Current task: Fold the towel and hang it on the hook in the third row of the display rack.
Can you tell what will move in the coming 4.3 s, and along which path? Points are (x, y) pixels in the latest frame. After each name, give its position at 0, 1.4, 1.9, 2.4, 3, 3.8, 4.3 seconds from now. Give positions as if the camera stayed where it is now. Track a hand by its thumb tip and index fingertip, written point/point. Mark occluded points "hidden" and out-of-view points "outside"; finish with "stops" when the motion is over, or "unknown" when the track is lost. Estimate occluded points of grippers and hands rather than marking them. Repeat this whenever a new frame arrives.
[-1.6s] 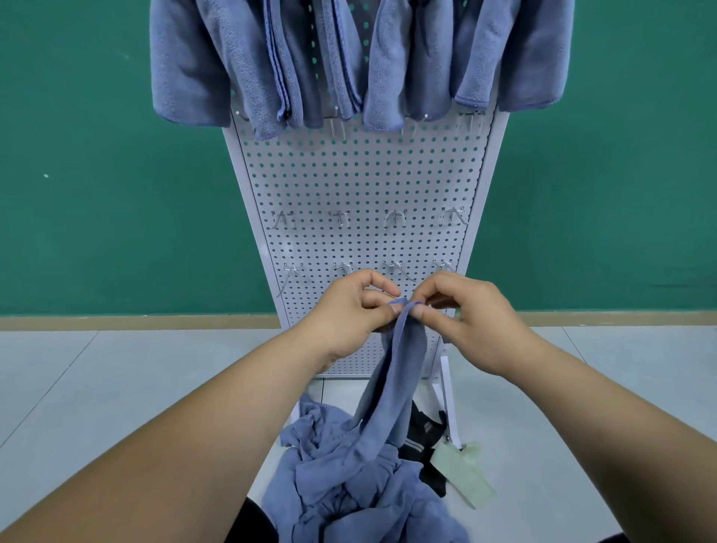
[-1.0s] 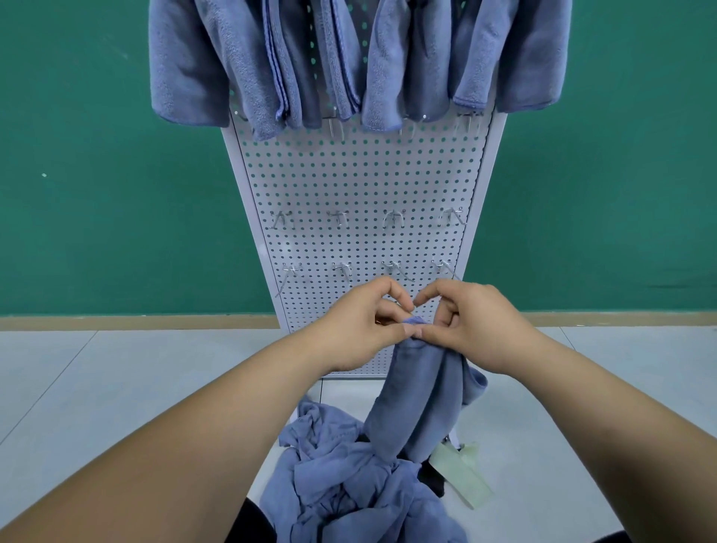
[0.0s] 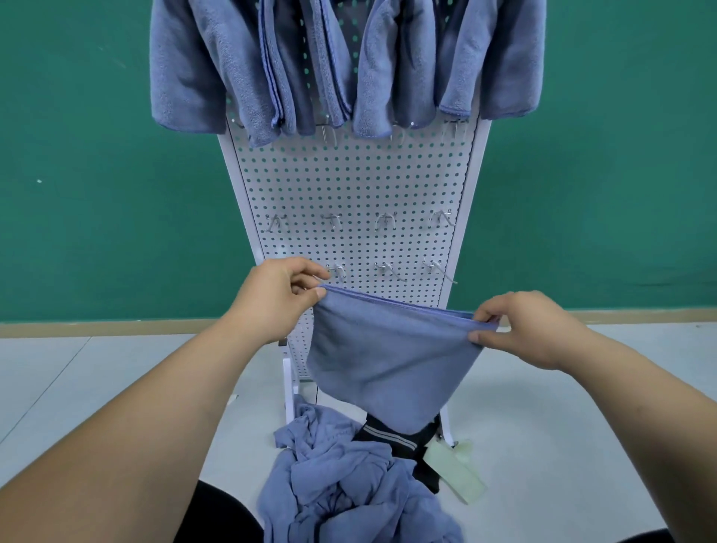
blue towel: (390, 353) (407, 338) (398, 387) (403, 384) (401, 367) (414, 396) (380, 356)
left hand: (321, 290)/(327, 279) (321, 288)/(319, 290) (397, 311)/(394, 312) (383, 318)/(406, 312) (371, 306)/(360, 307) (398, 317)/(391, 319) (323, 251)/(323, 263)
right hand: (471, 334)/(478, 332) (486, 273)/(485, 289) (409, 305)/(408, 306) (398, 320)/(403, 309) (444, 301)/(441, 306) (404, 320)/(407, 317) (426, 397)/(429, 385)

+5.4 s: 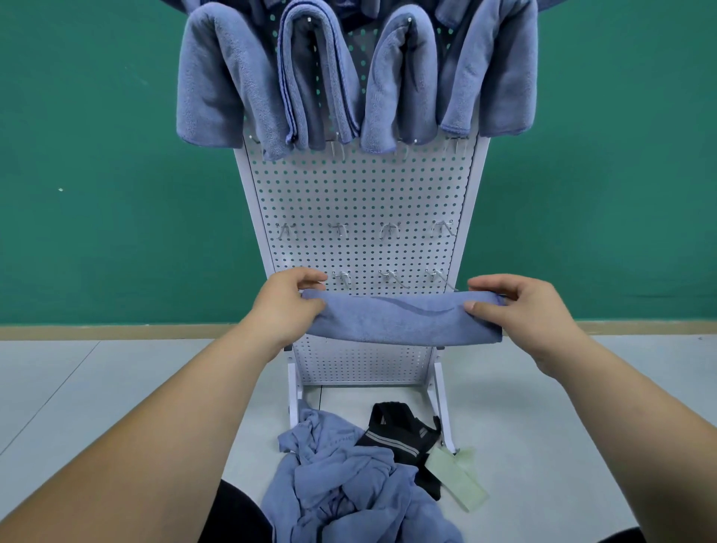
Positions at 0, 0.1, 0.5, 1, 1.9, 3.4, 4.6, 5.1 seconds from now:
blue towel: (401, 319) (400, 317) (395, 310) (390, 322) (318, 280) (286, 180) (267, 185) (267, 185)
left hand: (317, 301)/(328, 276) (330, 317)/(333, 286) (323, 297)/(308, 305) (312, 332)/(310, 317) (286, 283)/(262, 253) (247, 181)/(250, 183) (349, 468)/(344, 441) (335, 535)/(334, 538)
right hand: (467, 305)/(470, 286) (464, 324)/(467, 291) (478, 301)/(475, 298) (468, 305)/(463, 293) (305, 260)/(329, 236) (276, 173)/(282, 173) (383, 460)/(381, 431) (379, 523)/(373, 489)

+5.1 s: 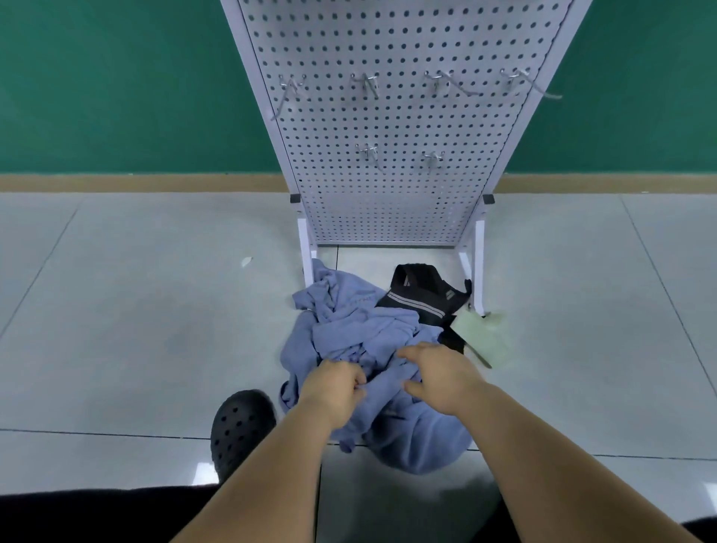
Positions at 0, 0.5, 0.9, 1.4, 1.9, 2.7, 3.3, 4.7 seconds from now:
blue towel: (379, 386) (367, 331) (393, 278) (444, 242) (442, 234) (431, 197) (433, 216) (483, 213)
left hand: (357, 386)/(356, 388) (367, 282)/(368, 278) (346, 191)/(344, 199) (433, 168)/(420, 175) (493, 118)/(466, 118) (438, 78)/(444, 78) outside/(253, 44) (403, 127)/(399, 121)
right hand: (403, 380)/(397, 349) (390, 302)/(405, 302) (487, 241)/(524, 230) (463, 154)/(471, 152) (491, 124)/(482, 136) (481, 128)/(480, 149) (526, 202)/(538, 194) (522, 140)/(553, 132)

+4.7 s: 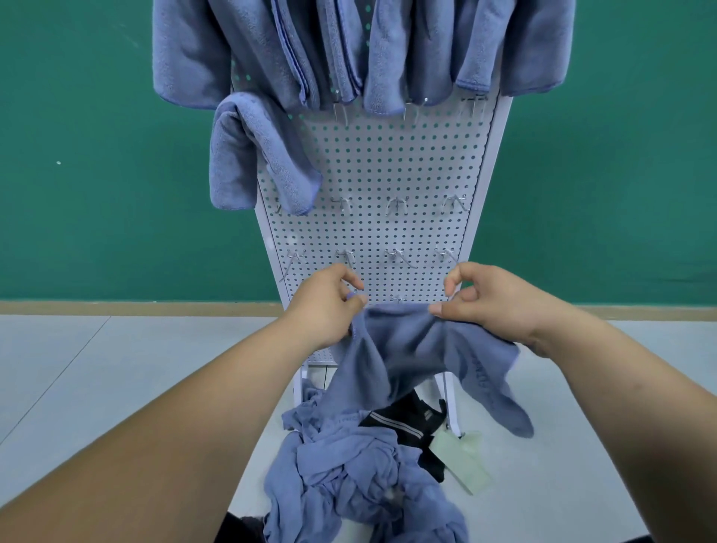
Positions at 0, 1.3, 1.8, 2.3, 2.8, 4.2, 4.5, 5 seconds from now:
blue towel: (417, 350) (387, 391) (406, 336) (391, 325) (392, 310) (401, 357) (403, 348) (402, 361)
left hand: (364, 293)/(361, 290) (400, 307)/(402, 290) (346, 249)/(344, 256) (302, 243)/(300, 250) (300, 248)/(301, 256) (393, 282)/(398, 285) (377, 285)/(402, 282) (400, 298)/(385, 289)
right hand: (431, 308)/(452, 301) (406, 311)/(411, 314) (441, 316)/(454, 310) (469, 294)/(492, 291) (485, 261)/(489, 250) (409, 282)/(413, 268) (395, 290)/(413, 270) (418, 281)/(427, 266)

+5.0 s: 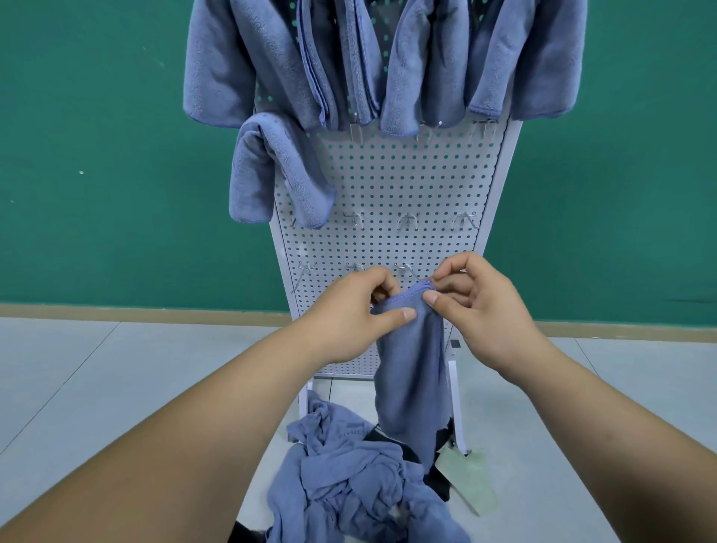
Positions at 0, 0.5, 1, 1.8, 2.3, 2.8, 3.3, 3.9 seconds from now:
blue towel: (412, 375) (380, 371) (396, 340) (413, 323) (416, 309) (415, 301) (412, 277) (383, 231)
left hand: (411, 312)/(396, 303) (416, 308)/(396, 305) (351, 250)/(345, 257) (328, 265)/(313, 266) (352, 303)/(348, 281) (338, 283)/(338, 282) (399, 286)/(388, 249) (359, 227)/(353, 193)
right hand: (429, 296)/(438, 282) (423, 308)/(430, 285) (436, 379)/(447, 370) (499, 286)/(512, 253) (490, 312)/(487, 286) (492, 297)/(492, 293) (436, 292)/(450, 276) (385, 233)/(398, 200)

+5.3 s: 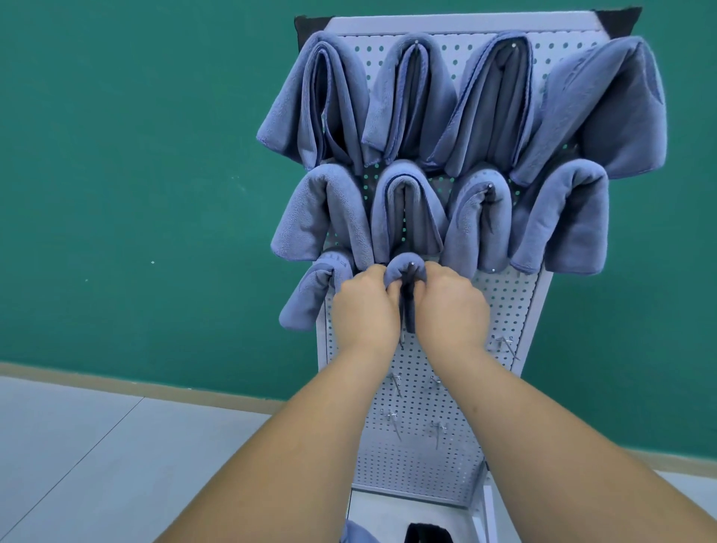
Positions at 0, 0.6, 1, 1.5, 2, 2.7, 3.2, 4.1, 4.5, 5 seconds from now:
blue towel: (406, 282) (398, 295) stops
left hand: (389, 275)/(385, 285) (396, 334)/(372, 296) (406, 464)/(396, 424) outside outside outside/(372, 542) (456, 505)/(441, 504) (391, 493)/(363, 472) (444, 488)/(441, 477) (474, 488)/(468, 488)
right hand: (433, 278)/(431, 282) (407, 335)/(420, 316) (429, 465)/(429, 424) outside outside outside (470, 513)/(467, 483) (563, 523)/(589, 526) (501, 495)/(533, 516) (496, 501)/(516, 514)

